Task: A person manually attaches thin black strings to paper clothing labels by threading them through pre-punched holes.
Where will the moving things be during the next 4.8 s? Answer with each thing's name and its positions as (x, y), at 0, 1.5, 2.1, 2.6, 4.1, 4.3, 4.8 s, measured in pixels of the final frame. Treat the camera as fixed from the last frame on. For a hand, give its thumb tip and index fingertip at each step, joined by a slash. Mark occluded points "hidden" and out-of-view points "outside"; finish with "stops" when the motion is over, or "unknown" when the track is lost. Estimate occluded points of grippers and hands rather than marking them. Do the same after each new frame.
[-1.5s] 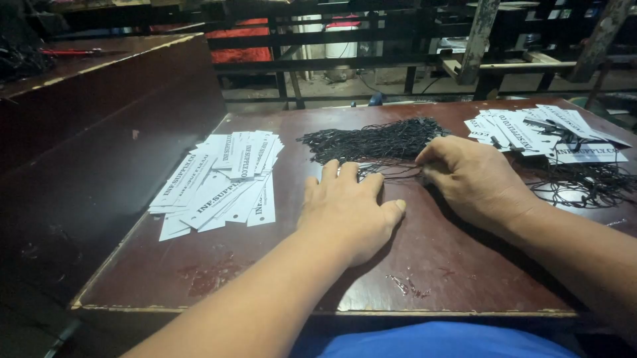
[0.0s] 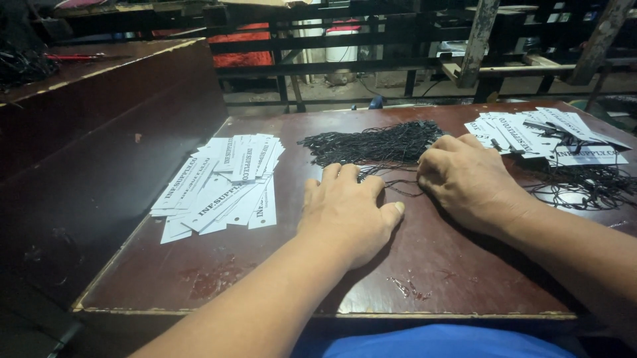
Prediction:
thin black string: (406, 178) (412, 176) (414, 174) (418, 181) (418, 176) (422, 178) (429, 174)
left hand: (401, 202)/(378, 200) (426, 216)/(401, 194) (424, 214)/(402, 176) (430, 210)/(415, 189) (406, 201)/(398, 160) (397, 193)/(388, 153) (358, 187)/(376, 178)
right hand: (415, 180)/(422, 184) (433, 170)/(429, 165) (435, 173)/(429, 171) (428, 184)/(421, 175) (435, 178)/(431, 180) (440, 167)/(439, 174) (465, 151)/(459, 168)

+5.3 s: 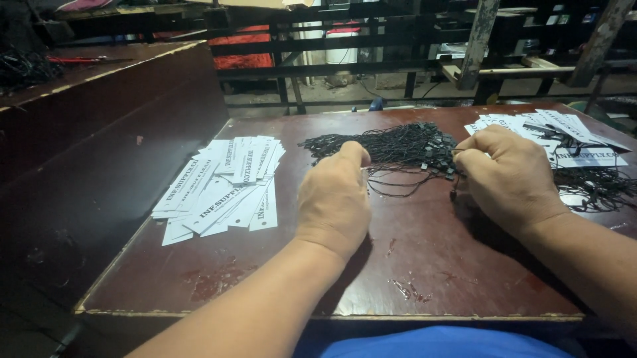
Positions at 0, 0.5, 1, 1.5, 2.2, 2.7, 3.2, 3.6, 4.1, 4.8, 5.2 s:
white printed paper label: (202, 183) (202, 183) (202, 183) (202, 183) hidden hidden (221, 157) (263, 169) (264, 155) (291, 178) (292, 176)
thin black string: (423, 174) (418, 173) (392, 193) (393, 197) (390, 186) (396, 186) stops
left hand: (355, 173)/(364, 164) (355, 171)/(368, 168) (381, 188)/(385, 186) (392, 187)/(385, 158) (272, 169)/(256, 176) (250, 175)/(227, 177) (219, 187)/(220, 186) (233, 194)/(247, 164) (244, 165)/(243, 174) (276, 184)/(272, 187) (276, 183)/(273, 186)
right hand: (466, 156)/(456, 170) (470, 152)/(460, 165) (390, 210)/(388, 185) (393, 206)/(406, 214) (396, 191)/(403, 208) (402, 188)/(407, 206) stops

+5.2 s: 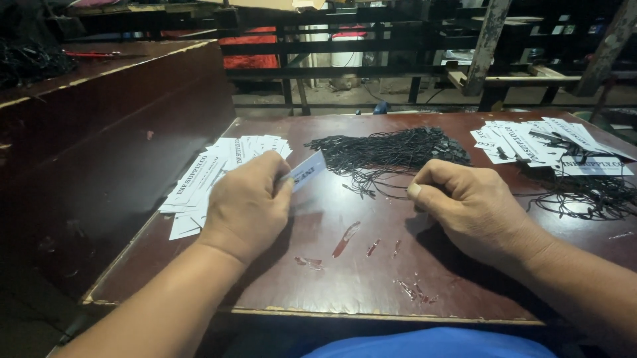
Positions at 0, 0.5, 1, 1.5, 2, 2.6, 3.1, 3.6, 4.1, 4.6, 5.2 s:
white printed paper label: (301, 176) (359, 207) (399, 220) (394, 227) stops
thin black string: (405, 189) (404, 190) (409, 197) (410, 199) (410, 196) (411, 201) (412, 199) (412, 199) (412, 199) (412, 199) (414, 204)
left hand: (284, 183)/(281, 186) (349, 213)/(350, 162) (401, 203)/(423, 198) (409, 198)/(426, 187) (411, 193)/(422, 190) (400, 201)/(421, 194) (411, 196)/(429, 195) (409, 196)/(427, 193) (407, 196)/(423, 195) stops
right hand: (413, 189)/(415, 205) (414, 192)/(414, 201) (411, 193)/(413, 203) (418, 200)/(409, 200) (408, 193)/(414, 201) (405, 202)/(409, 210) (410, 200)/(408, 206) (410, 207)/(413, 216) (410, 203)/(408, 212) (408, 204)/(411, 212) (404, 205)/(408, 206)

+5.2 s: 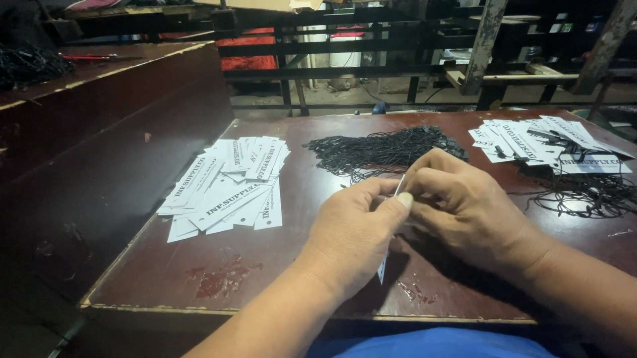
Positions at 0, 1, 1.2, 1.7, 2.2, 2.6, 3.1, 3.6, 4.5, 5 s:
thin black string: (412, 204) (403, 208) (404, 210) (400, 212) (396, 213) (399, 214) stops
left hand: (406, 198)/(419, 192) (397, 190)/(412, 193) (398, 191)/(412, 193) (397, 187)/(410, 197) (390, 183)/(407, 202) (393, 189)/(400, 205) (397, 190)/(406, 203) stops
right hand: (403, 205)/(407, 206) (394, 217)/(418, 218) (397, 217)/(419, 218) (390, 228)/(396, 222) (386, 209)/(392, 227) (392, 207)/(390, 221) (393, 205)/(392, 220) (396, 203)/(396, 220) stops

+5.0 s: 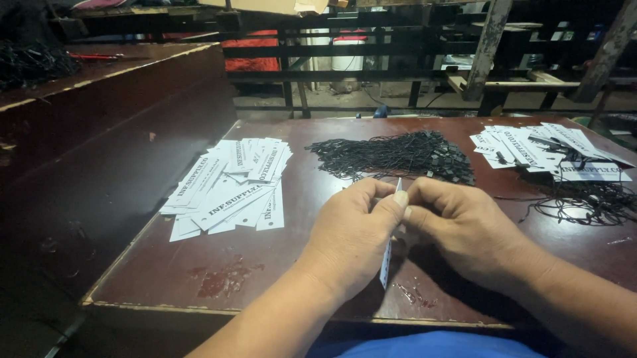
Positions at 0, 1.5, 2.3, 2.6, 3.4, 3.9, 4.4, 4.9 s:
white printed paper label: (390, 235) (389, 234) (386, 233) (388, 234) (387, 233) (388, 234) (391, 218) (388, 218)
thin black string: (404, 219) (398, 222) (397, 228) (396, 230) (395, 226) (396, 226) (397, 214) (395, 215)
left hand: (402, 196)/(406, 208) (397, 193)/(405, 202) (394, 188)/(401, 204) (394, 191)/(404, 206) (396, 190)/(404, 205) (397, 191)/(405, 205) (393, 178)/(405, 185) (389, 179)/(400, 183)
right hand: (399, 210)/(401, 227) (400, 217)/(408, 224) (399, 241)/(399, 237) (397, 226)/(410, 234) (396, 226)/(403, 239) (392, 224)/(407, 238) (390, 206)/(380, 207) (393, 209)/(386, 213)

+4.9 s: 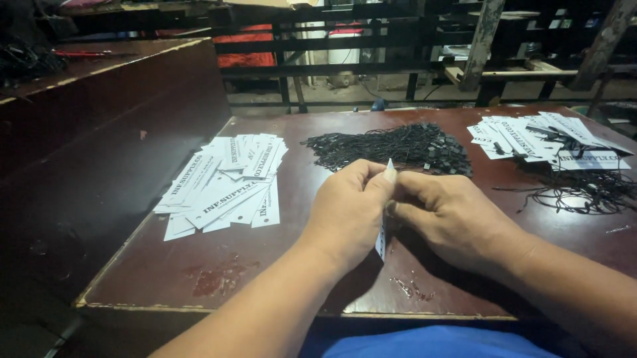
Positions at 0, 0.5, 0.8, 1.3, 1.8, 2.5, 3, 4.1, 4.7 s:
right hand: (388, 203)/(382, 207) (387, 208)/(371, 200) (392, 201)/(373, 192) (391, 198)/(386, 201) (390, 194)/(387, 202) (390, 196)/(382, 200) (392, 196)/(384, 200) (393, 198)/(386, 201) (395, 190)/(391, 198)

